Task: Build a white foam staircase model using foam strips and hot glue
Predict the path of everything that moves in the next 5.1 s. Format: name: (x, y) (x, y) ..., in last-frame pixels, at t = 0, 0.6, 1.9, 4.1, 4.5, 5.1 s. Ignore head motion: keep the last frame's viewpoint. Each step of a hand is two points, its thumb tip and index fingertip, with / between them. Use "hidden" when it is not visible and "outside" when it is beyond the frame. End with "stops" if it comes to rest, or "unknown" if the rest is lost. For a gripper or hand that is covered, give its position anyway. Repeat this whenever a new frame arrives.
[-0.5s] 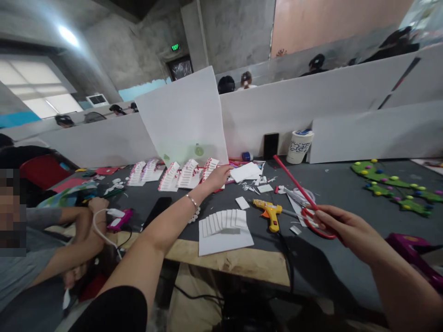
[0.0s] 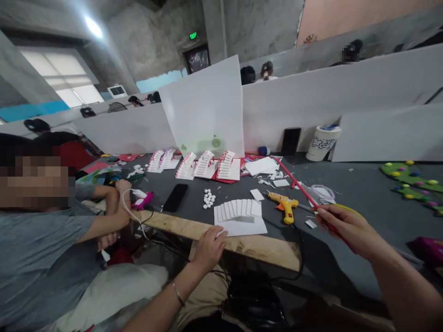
long thin red strip: (305, 193) (307, 193) (282, 207) (211, 219) (201, 230) (213, 220)
scissors with red and yellow handles: (328, 209) (328, 209) (328, 209) (329, 208) (379, 175) (291, 209)
left hand: (223, 243)/(227, 235) (225, 236)/(231, 229) (176, 296)/(171, 300) (222, 227)/(222, 225) (225, 231)/(223, 228) (237, 217)/(234, 219)
right hand: (317, 209)/(313, 216) (325, 219)/(321, 223) (306, 226)/(301, 224) (331, 203)/(342, 203) (353, 189)/(380, 174) (277, 210)/(281, 196)

